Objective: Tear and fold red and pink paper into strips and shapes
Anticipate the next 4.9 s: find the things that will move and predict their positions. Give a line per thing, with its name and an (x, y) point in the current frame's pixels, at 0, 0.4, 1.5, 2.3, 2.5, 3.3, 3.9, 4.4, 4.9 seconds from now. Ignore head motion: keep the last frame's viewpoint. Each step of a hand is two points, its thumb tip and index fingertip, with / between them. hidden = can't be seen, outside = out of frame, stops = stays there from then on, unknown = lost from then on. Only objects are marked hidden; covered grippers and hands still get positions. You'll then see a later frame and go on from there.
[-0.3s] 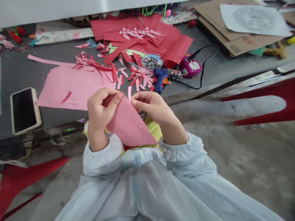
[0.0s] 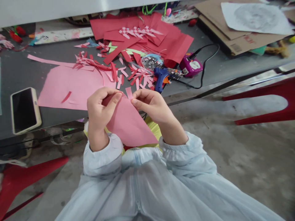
left hand: (120, 94)/(121, 96) (118, 93)/(119, 94) (117, 92)/(117, 94) (117, 90)/(116, 93) (117, 90)/(116, 92) (116, 90)/(114, 93) (115, 89)/(113, 92) (112, 89)/(111, 91) (111, 89)/(110, 91)
right hand: (129, 103)/(133, 102) (130, 103)/(132, 102) (130, 103)/(133, 104) (132, 106)/(135, 105) (131, 107)/(132, 106) (131, 108)/(132, 109) (132, 108)/(132, 107) (133, 105)/(135, 106) (132, 106)/(134, 108)

